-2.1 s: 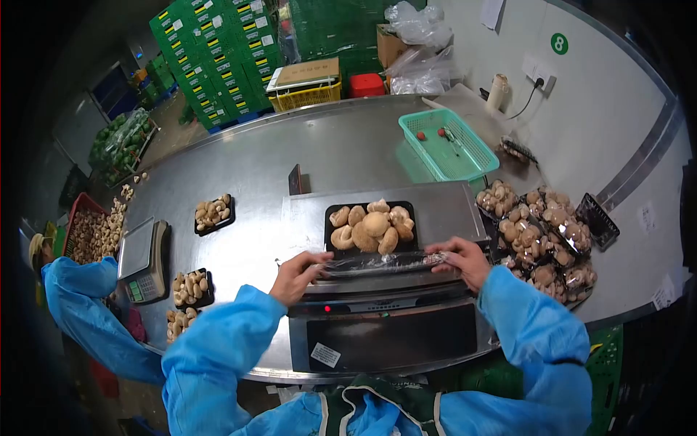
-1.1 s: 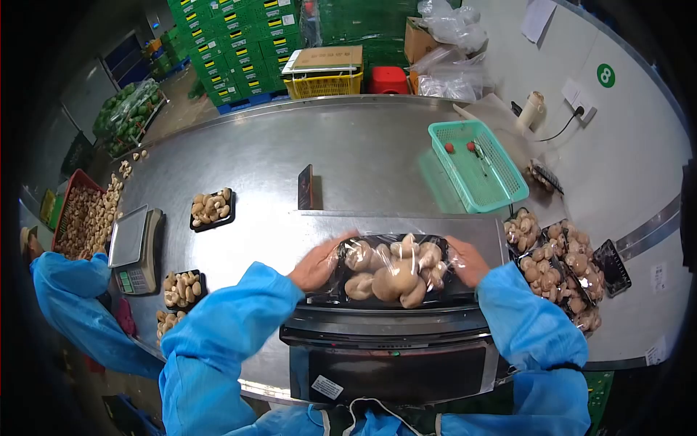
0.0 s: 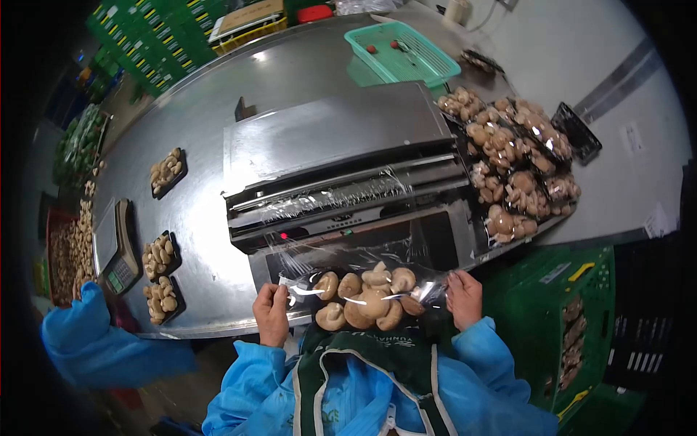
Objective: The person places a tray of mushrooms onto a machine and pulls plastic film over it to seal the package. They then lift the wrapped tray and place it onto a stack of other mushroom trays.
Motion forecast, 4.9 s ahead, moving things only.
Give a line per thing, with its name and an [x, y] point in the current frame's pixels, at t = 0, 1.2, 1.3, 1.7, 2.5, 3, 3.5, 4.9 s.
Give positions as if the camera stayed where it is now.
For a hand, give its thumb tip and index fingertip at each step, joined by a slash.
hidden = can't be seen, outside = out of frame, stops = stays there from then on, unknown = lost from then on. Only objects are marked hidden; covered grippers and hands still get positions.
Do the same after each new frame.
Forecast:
black tray of mushrooms: [367, 300] [318, 380] [335, 374] [418, 306] [545, 113] hidden hidden hidden
black tray of mushrooms: [168, 172] [168, 172] [168, 172] [168, 172] [168, 172] [168, 172] [174, 170] [318, 139]
clear plastic film: [367, 289] [339, 195] [339, 195] [339, 195] [339, 195] hidden hidden [335, 199]
left hand: [282, 287]/[286, 295] [316, 369]/[338, 366] [325, 362]/[345, 359] [375, 308]/[390, 295] [198, 261]/[205, 251] [138, 196]/[140, 199] [150, 177]/[156, 179] [245, 215]/[263, 202]
right hand: [452, 274]/[447, 286] [339, 397]/[300, 361] [374, 387]/[345, 348] [477, 293]/[457, 289] [526, 73]/[517, 72] [170, 150]/[176, 148] [174, 164]/[179, 148] [420, 164]/[389, 163]

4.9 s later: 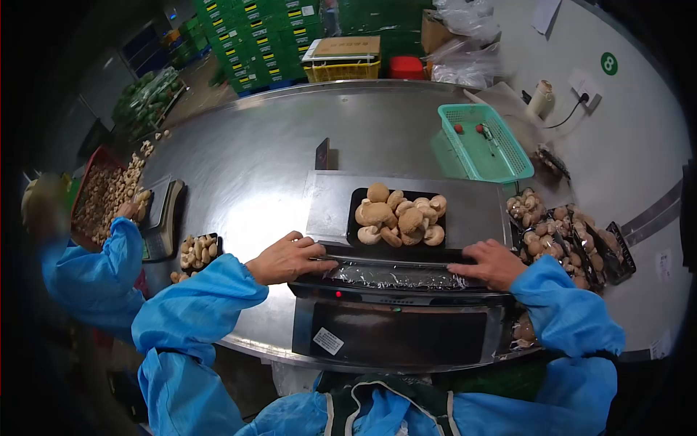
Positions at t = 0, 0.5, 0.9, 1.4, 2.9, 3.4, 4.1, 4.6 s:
black tray of mushrooms: [397, 219] [397, 219] [397, 219] [401, 267] [409, 414] [376, 403] [574, 231] hidden
black tray of mushrooms: hidden hidden hidden hidden [256, 305] [256, 305] [256, 305] [234, 301]
clear plastic film: [394, 276] [397, 245] [403, 187] [404, 273] stops
left hand: [313, 269]/[333, 264] [270, 218]/[277, 223] [341, 181]/[366, 164] [340, 238]/[353, 250] [421, 402]/[438, 389] [357, 401]/[375, 398] [369, 353]/[394, 335] [209, 305]/[205, 298]
right hand: [481, 272]/[456, 266] [540, 243]/[538, 237] [460, 190]/[443, 171] [456, 241]/[444, 251] [446, 403]/[439, 404] [412, 417]/[400, 383] [597, 246]/[591, 240] [581, 194]/[586, 192]

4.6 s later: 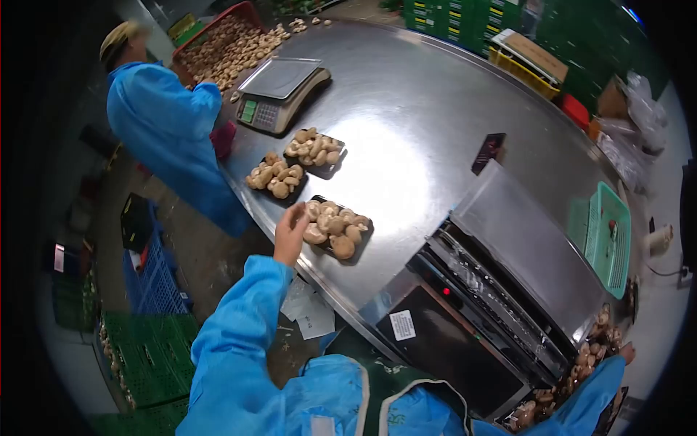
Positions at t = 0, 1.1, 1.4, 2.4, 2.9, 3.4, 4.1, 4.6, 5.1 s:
black tray of mushrooms: [335, 228] [495, 208] [539, 263] [538, 261] [538, 261] [521, 303] [444, 347] [430, 372] [402, 424]
clear plastic film: [495, 300] [495, 300] [495, 300] [528, 301] [531, 238] [499, 293] [434, 330] [425, 357] [484, 296]
left hand: [307, 216]/[305, 205] [463, 147]/[474, 164] [532, 215]/[529, 227] [547, 258]/[539, 250] [522, 206]/[543, 200] [507, 250]/[509, 261] [417, 305]/[420, 315] [460, 333]/[458, 330] [435, 412]/[443, 411]
right hand: [631, 345]/[635, 346] [541, 244]/[543, 219] [571, 294]/[574, 277] [619, 397]/[619, 394] [577, 275]/[584, 251] [573, 317]/[562, 312] [491, 375]/[484, 376] [451, 404]/[450, 400] [430, 421]/[430, 414]

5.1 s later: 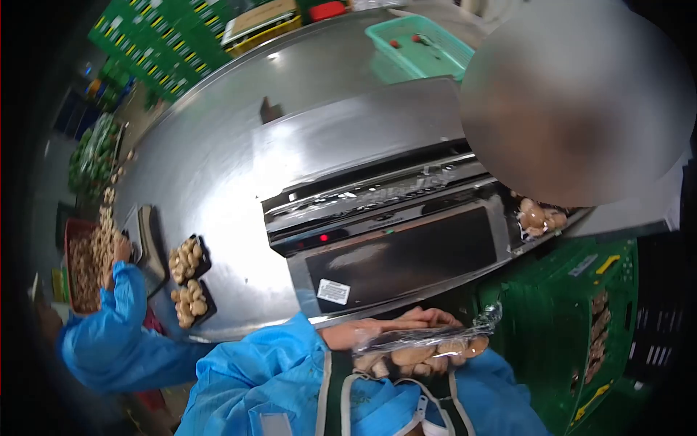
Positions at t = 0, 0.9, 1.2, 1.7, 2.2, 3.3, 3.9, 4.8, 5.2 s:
black tray of mushrooms: [419, 352] [440, 285] [565, 134] [569, 98] hidden hidden hidden hidden hidden
black tray of mushrooms: [187, 258] [187, 258] [187, 258] [187, 258] [186, 261] [301, 131] [357, 132] [357, 132] [363, 152]
clear plastic film: [381, 194] [381, 194] [381, 194] [381, 194] [381, 194] [381, 194] [377, 201] [354, 110] [374, 163]
left hand: [391, 327]/[419, 312] [385, 290]/[398, 278] [415, 264]/[421, 242] [308, 267]/[316, 251] [162, 275]/[160, 276] [234, 130]/[247, 129] [277, 210]/[295, 192] [280, 120]/[305, 92] [297, 147]/[316, 142]
right hand: [433, 326]/[426, 322] [493, 243]/[475, 244] [608, 140]/[597, 134] [574, 74]/[563, 73] [264, 78]/[269, 71] [322, 103]/[339, 93] [464, 153]/[443, 151] [415, 79]/[389, 71] [417, 112]/[403, 115]

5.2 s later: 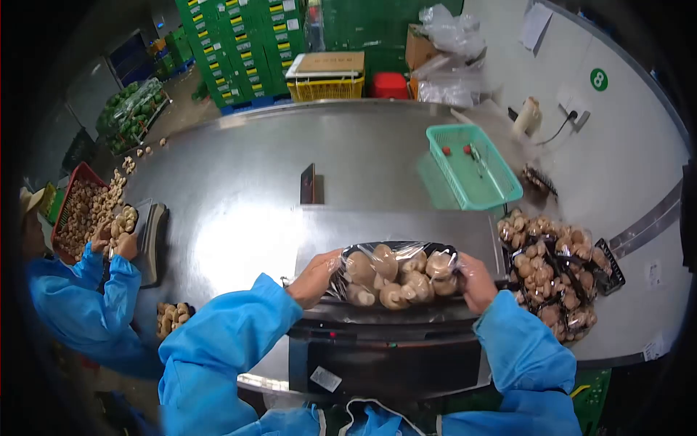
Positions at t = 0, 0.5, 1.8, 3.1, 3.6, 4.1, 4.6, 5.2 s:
black tray of mushrooms: [396, 276] [392, 367] outside [577, 214] [542, 197] hidden hidden hidden
black tray of mushrooms: hidden [224, 282] [224, 282] [224, 282] [224, 282] [224, 280] [232, 281] [326, 228]
clear plastic film: [396, 272] [390, 360] [386, 311] stops
left hand: [341, 256]/[359, 255] [320, 364]/[331, 360] [427, 423]/[442, 432] [210, 331]/[212, 324] [187, 345]/[188, 341] [197, 277]/[192, 277] [196, 275]/[204, 275] [266, 214]/[286, 216]
right hand: [457, 258]/[443, 255] [460, 359]/[448, 359] [461, 420]/[461, 383] [588, 212]/[589, 216] [556, 191]/[560, 189] [304, 207]/[310, 194] [243, 273]/[248, 258] [363, 210]/[374, 201]

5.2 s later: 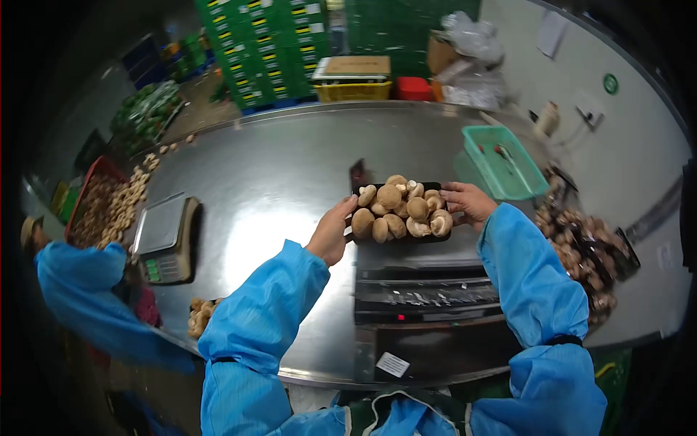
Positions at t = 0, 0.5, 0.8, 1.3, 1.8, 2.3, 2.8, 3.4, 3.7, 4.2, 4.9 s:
black tray of mushrooms: [401, 211] [452, 233] [452, 233] [452, 233] [452, 233] [460, 243] [449, 357] [450, 353] [452, 372] [453, 418] [482, 411]
clear plastic film: [425, 295] [425, 295] [441, 294] [454, 276] [447, 190] [450, 246] [443, 352] [442, 346] [448, 365] [451, 414] [496, 295]
left hand: [352, 195]/[366, 199] [403, 233]/[397, 226] [386, 285]/[410, 278] [418, 286]/[421, 284] [396, 180]/[429, 167] [418, 233]/[426, 226] [404, 345]/[410, 342] [399, 343]/[398, 351] [428, 339]/[423, 337] [449, 385]/[462, 382] [483, 394]/[487, 387]
right hand: [441, 193]/[441, 188] [511, 244]/[507, 228] [521, 277]/[503, 277] [524, 263]/[522, 266] [514, 182]/[497, 169] [500, 230]/[489, 220] [507, 337]/[498, 336] [510, 337]/[506, 346] [505, 375]/[500, 380] [469, 410]/[460, 410] [516, 425]/[505, 392]

